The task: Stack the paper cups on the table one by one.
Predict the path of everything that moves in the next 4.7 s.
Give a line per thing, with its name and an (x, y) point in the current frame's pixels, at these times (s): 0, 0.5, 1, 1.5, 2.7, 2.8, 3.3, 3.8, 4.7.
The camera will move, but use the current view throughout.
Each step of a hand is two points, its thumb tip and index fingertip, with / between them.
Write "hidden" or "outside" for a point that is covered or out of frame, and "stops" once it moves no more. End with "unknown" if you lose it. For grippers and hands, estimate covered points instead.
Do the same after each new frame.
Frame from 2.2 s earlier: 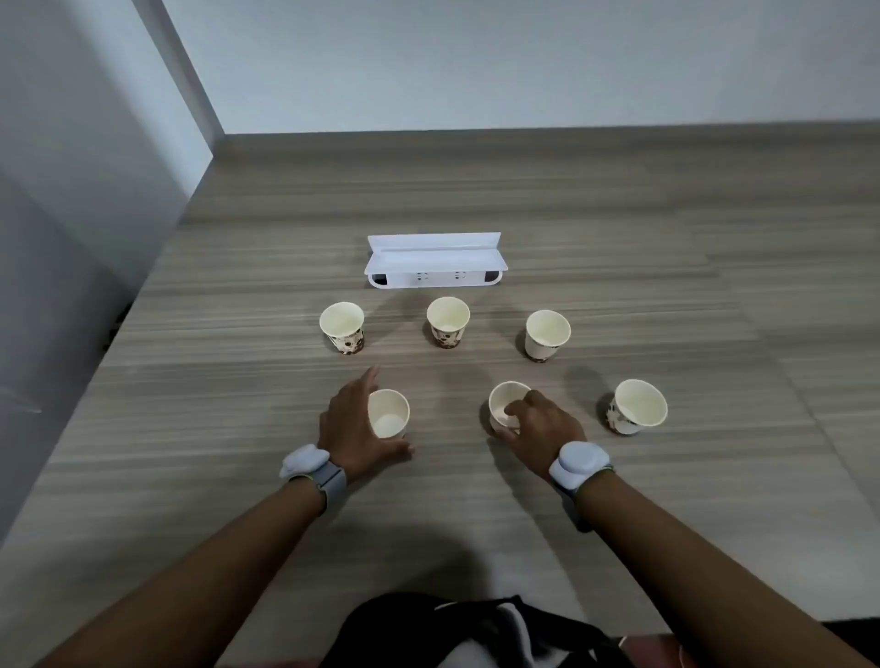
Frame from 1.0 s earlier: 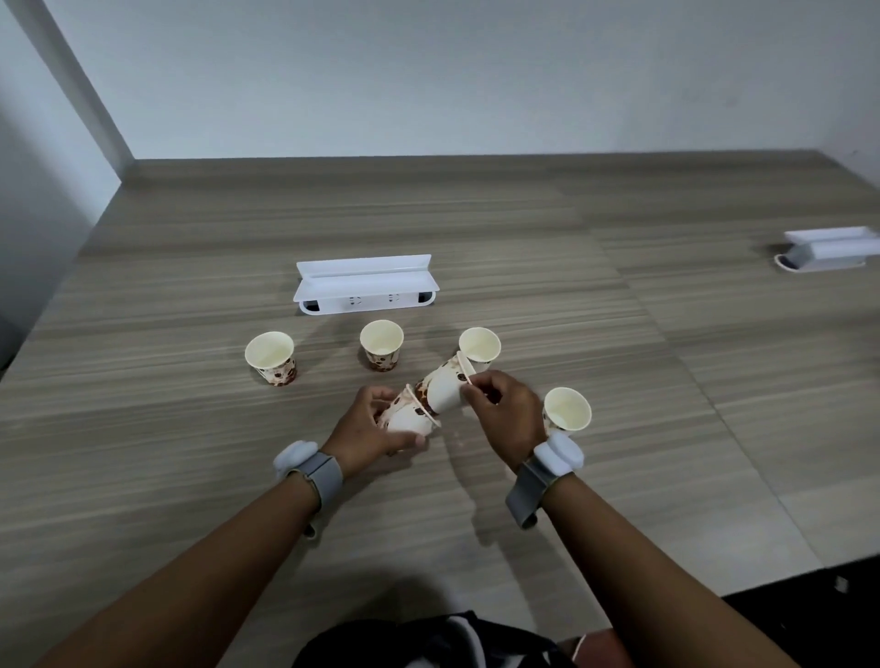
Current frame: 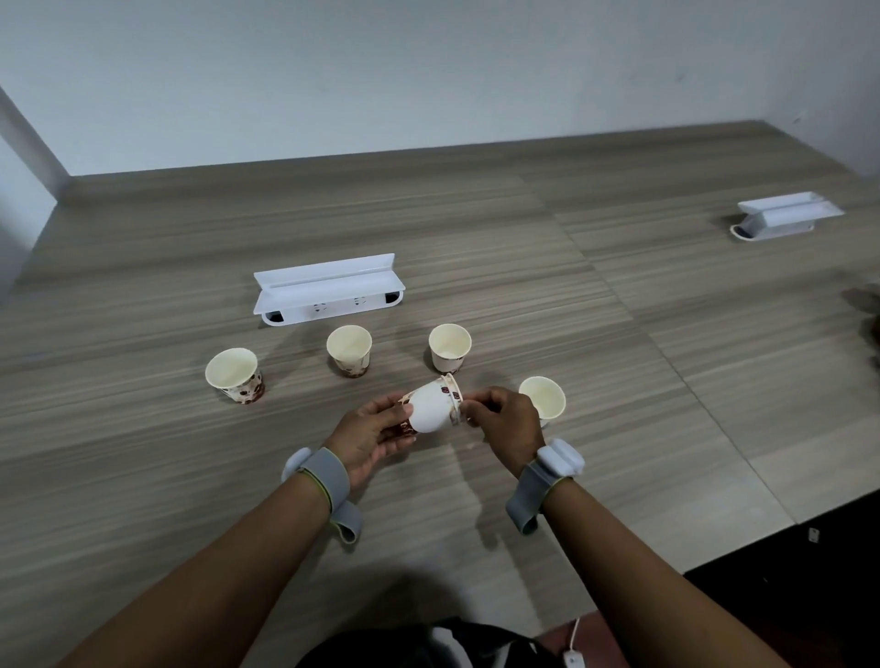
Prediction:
patterned paper cup: (428, 408) (432, 409) (434, 412) (432, 409) (386, 401) (378, 402) (362, 405) (372, 392) (352, 414)
patterned paper cup: (542, 401) (533, 397) (536, 399) (484, 390) hidden hidden hidden hidden hidden
patterned paper cup: (450, 347) (450, 347) (450, 347) (450, 347) (444, 343) (447, 345) (444, 359) (411, 353) (383, 393)
left hand: (412, 410)/(412, 398) (412, 411)/(413, 401) (416, 415)/(416, 403) (413, 414)/(414, 403) (363, 408)/(364, 403) (355, 409)/(355, 404) (339, 417)/(339, 412) (350, 401)/(354, 405) (331, 425)/(333, 417)
right hand: (465, 406)/(460, 404) (520, 412)/(524, 395) (531, 426)/(531, 409) (505, 391)/(499, 386) (455, 367)/(453, 351) (458, 373)/(453, 349) (454, 365)/(448, 358) (435, 349)/(428, 357) (380, 376)/(374, 379)

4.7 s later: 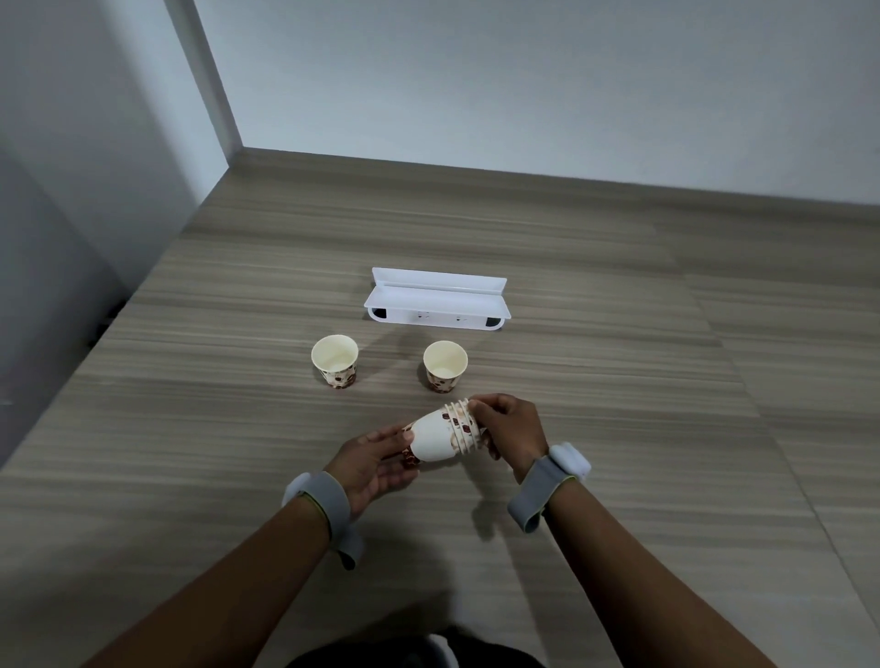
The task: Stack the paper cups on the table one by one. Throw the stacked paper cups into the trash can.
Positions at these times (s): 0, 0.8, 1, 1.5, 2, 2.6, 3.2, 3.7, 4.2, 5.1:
patterned paper cup: (436, 434) (367, 431) (356, 432) (336, 439) (319, 445) (291, 456) (252, 465) (220, 470) (206, 546) outside
patterned paper cup: (444, 365) (444, 360) (439, 370) (379, 400) (351, 416) hidden hidden hidden hidden hidden
patterned paper cup: (335, 361) (335, 361) (335, 361) (335, 361) (335, 361) (336, 359) (329, 366) (279, 409) (262, 480) hidden
left hand: (414, 439)/(415, 430) (341, 441)/(346, 435) (331, 442)/(338, 436) (313, 451)/(318, 446) (297, 457)/(303, 451) (264, 474)/(273, 467) (225, 485)/(234, 483) (187, 487)/(200, 480) (176, 567)/(181, 551) outside
right hand: (473, 405)/(467, 406) (440, 391)/(438, 377) (440, 385)/(441, 386) (392, 384)/(385, 389) (355, 402)/(354, 423) (341, 374)/(335, 357) (334, 379)/(332, 366) (278, 401)/(269, 410) (243, 480)/(236, 492) outside

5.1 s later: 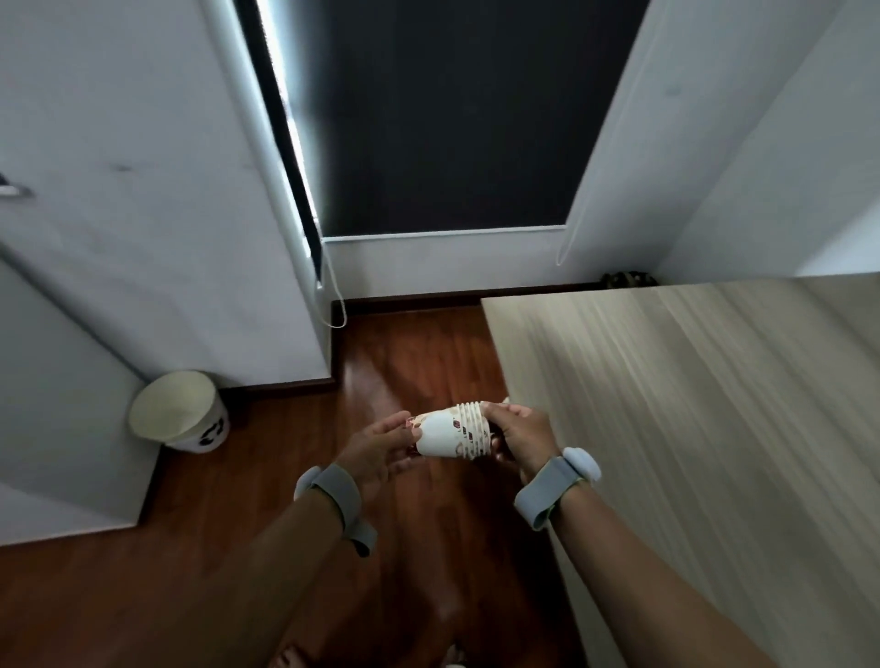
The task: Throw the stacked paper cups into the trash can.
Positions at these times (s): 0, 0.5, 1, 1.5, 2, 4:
patterned paper cup: (441, 432) (241, 429) (76, 429) (59, 387) (83, 340) (110, 364)
left hand: (422, 434)/(416, 419) (211, 436)/(215, 422) (31, 433)/(59, 435) (16, 389)/(40, 397) (49, 342)/(67, 350) (106, 380)/(113, 386)
right hand: (481, 407)/(480, 417) (277, 389)/(273, 410) (109, 392)/(102, 400) (75, 355)/(85, 361) (93, 304)/(100, 314) (165, 356)/(169, 361)

